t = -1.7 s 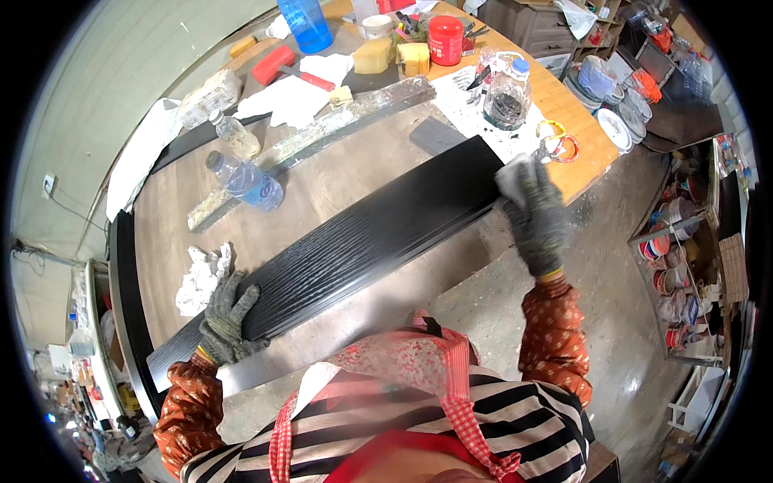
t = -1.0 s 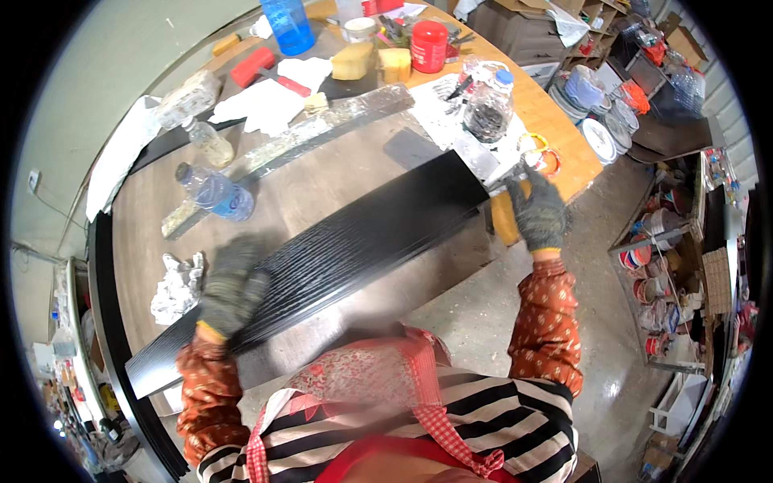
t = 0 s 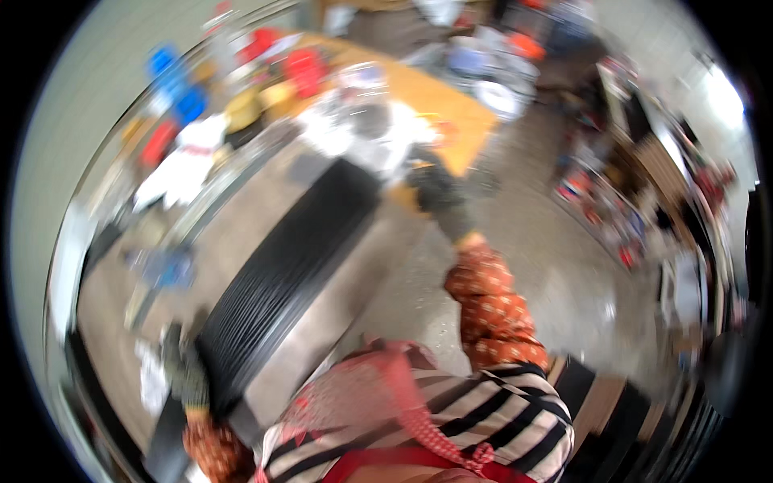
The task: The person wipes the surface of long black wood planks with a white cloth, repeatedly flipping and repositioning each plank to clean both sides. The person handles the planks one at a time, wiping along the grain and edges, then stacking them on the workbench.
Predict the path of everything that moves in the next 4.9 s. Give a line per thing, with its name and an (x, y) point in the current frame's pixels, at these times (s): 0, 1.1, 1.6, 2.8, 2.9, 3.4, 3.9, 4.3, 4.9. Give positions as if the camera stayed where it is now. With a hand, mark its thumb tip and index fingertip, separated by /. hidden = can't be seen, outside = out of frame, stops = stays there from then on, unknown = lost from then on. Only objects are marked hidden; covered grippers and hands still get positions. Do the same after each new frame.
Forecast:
long black wood plank: (272, 290) (231, 383) (204, 400) (227, 355) (232, 353) (248, 336) (260, 314) (260, 315) (252, 325)
left hand: (184, 345)/(176, 333) (163, 479)/(152, 472) (160, 454)/(143, 440) (187, 375)/(162, 347) (208, 379)/(184, 349) (199, 375)/(182, 363) (188, 378)/(182, 372) (184, 384)/(177, 378) (180, 383)/(162, 390)
right hand: (400, 186)/(397, 169) (202, 361)/(200, 350) (194, 399)/(189, 390) (254, 271)/(243, 247) (252, 274)/(242, 251) (235, 295)/(220, 282) (250, 234)/(233, 221) (258, 234)/(238, 223) (264, 244)/(243, 234)

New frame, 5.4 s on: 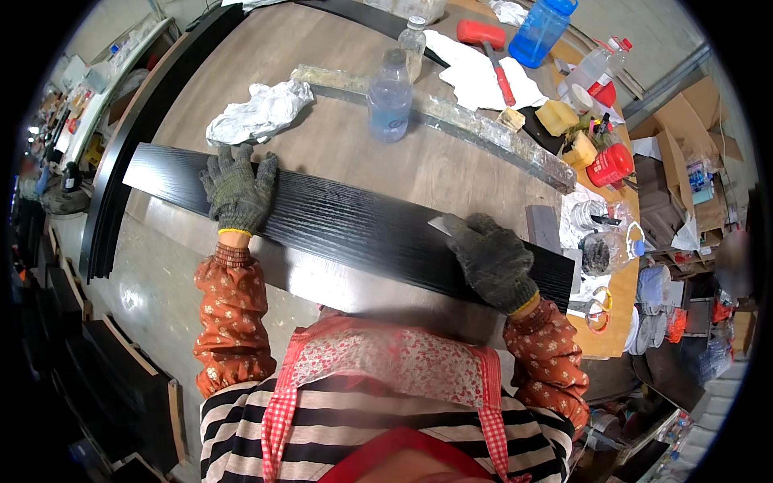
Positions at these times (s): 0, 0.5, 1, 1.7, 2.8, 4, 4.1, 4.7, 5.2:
thin metal scraper blade: (441, 225) (418, 214) (428, 218) (440, 225) (391, 205) (372, 200) (373, 200) (377, 198) hidden
long black wood plank: (344, 226) (343, 218) (373, 220) (346, 226) (342, 228) (355, 230) stops
left hand: (271, 161)/(246, 148) (254, 160)/(237, 146) (260, 154)/(247, 142) (269, 160)/(248, 149) (301, 183)/(289, 159) (305, 185)/(293, 158) (304, 186)/(294, 158) (303, 187)/(294, 159) (286, 207)/(289, 173)
right hand: (457, 243)/(451, 224) (434, 236)/(427, 219) (690, 318)/(697, 315) (455, 246)/(443, 224) (412, 239)/(396, 207) (376, 231)/(376, 206) stops

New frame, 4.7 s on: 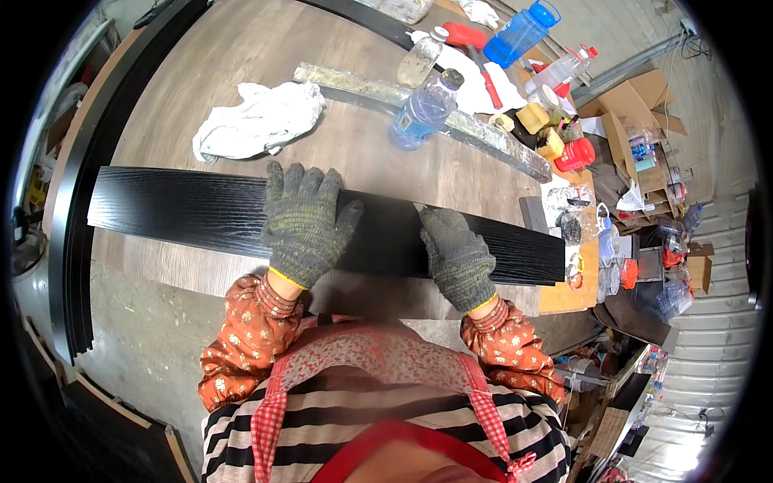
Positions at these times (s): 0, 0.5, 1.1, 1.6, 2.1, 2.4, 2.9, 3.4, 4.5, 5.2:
white cloth: (258, 122) (258, 122) hidden hidden (436, 151) (398, 157) (366, 197) (369, 209) (361, 150) (342, 143)
thin metal scraper blade: (420, 209) hidden hidden hidden (558, 299) (535, 307) (511, 289) (522, 279) (477, 238) (506, 247)
long black wood plank: (365, 234) (367, 236) (398, 213) (398, 213) (398, 213) (398, 213) (398, 213) (398, 213) (382, 236) (440, 217)
left hand: (352, 205)/(333, 175) (344, 231)/(338, 193) unknown
right hand: (428, 239)/(427, 216) (429, 241)/(426, 213) (642, 305)/(640, 305) (652, 261)/(650, 262) (557, 300)/(547, 299) (536, 309)/(528, 306) (502, 298)/(504, 294) (515, 283)/(516, 278) (475, 252)/(489, 239) (507, 263)/(516, 250)

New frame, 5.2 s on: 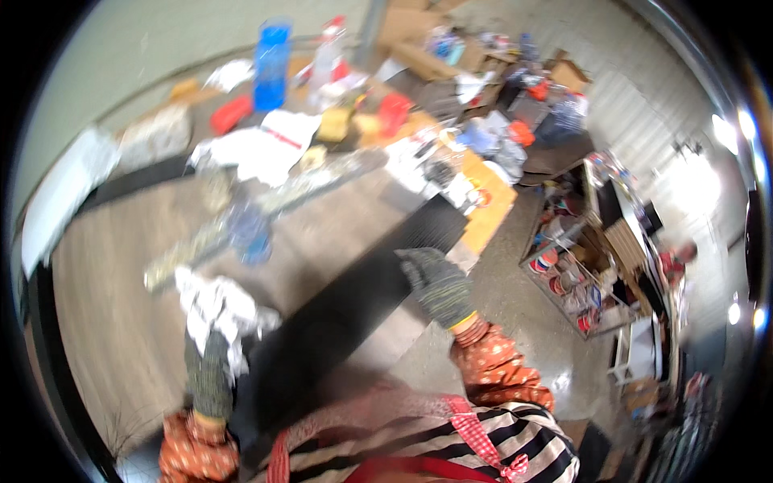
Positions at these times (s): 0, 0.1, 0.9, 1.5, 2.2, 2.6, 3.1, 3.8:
white cloth: (222, 313) (219, 311) (203, 304) (216, 301) (206, 298) (205, 299) (206, 301) (354, 277)
thin metal scraper blade: (403, 255) (399, 257) (336, 281) (373, 298) (321, 319) (320, 310) (333, 290) hidden
long black wood plank: (320, 338) (320, 338) (347, 338) (292, 359) (282, 373) (278, 376) (291, 366) (316, 340)
left hand: (216, 333)/(210, 311) (205, 334)/(205, 315) (208, 290)/(207, 272) (208, 326)/(209, 305) (206, 326)/(206, 313) (205, 324)/(207, 310) (215, 335)/(205, 314) (407, 281)/(398, 254)
right hand: (416, 265)/(413, 248) (456, 229)/(452, 217) (341, 295)/(345, 285) (378, 313)/(377, 291) (337, 331)/(326, 312) (333, 326)/(322, 305) (345, 303)/(333, 289) (400, 234)/(389, 215)

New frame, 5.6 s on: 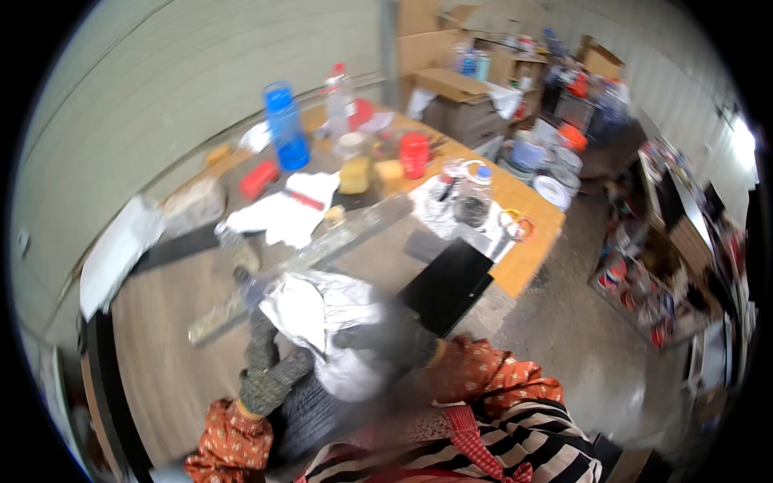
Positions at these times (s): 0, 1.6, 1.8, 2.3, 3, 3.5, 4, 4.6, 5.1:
white cloth: (326, 324) (384, 315) (387, 334) (373, 343) (353, 364) (350, 355) (371, 322) (349, 338) (400, 320)
small plastic bottle with blue label: (252, 293) (286, 301) (315, 315) (292, 318) (247, 333) (290, 336) (244, 305) (251, 306) (251, 306)
long black wood plank: (344, 392) (344, 392) (344, 392) (344, 392) (344, 392) (344, 392) (344, 392) (299, 413) (300, 413)
left hand: (296, 360)/(280, 322) (306, 324)/(278, 270) (310, 329)/(302, 283) (286, 331)/(294, 290) (308, 348)/(308, 318) (302, 351)/(296, 308) (249, 300)/(247, 299) (313, 454)/(266, 398) (312, 451)/(268, 395)
right hand: (355, 330)/(331, 292) (405, 308)/(390, 282) (396, 312)/(376, 293) (388, 316)/(361, 304) (357, 329)/(339, 319) (348, 326)/(334, 315) (380, 298)/(373, 283) (337, 360)/(329, 333) (366, 343)/(351, 317)

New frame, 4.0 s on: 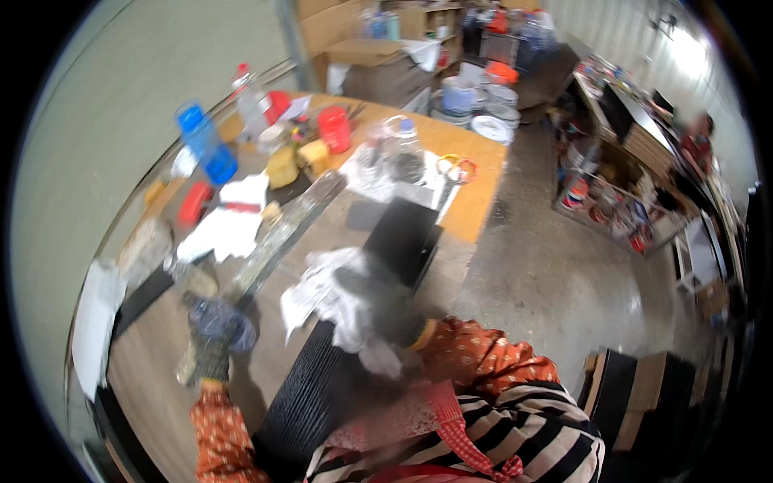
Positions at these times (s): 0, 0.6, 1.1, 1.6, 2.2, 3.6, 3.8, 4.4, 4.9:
white cloth: (335, 304) (313, 326) (365, 294) (398, 225) (307, 367) outside outside (277, 436) (280, 441)
long black wood plank: (320, 368) (294, 412) (297, 412) (308, 399) (273, 462) outside outside (304, 408) (337, 375)
left hand: (226, 316)/(224, 316) (324, 451)/(263, 408) (323, 448)/(264, 404) (324, 447)/(268, 406) (295, 472)/(258, 465) outside outside (307, 464)/(257, 448) (289, 465)/(254, 458)
right hand: (336, 278)/(327, 264) (307, 351)/(295, 326) (341, 326)/(319, 304) (391, 241)/(387, 225) (323, 395)/(286, 382) outside outside (271, 400)/(247, 380) (323, 248)/(331, 239)

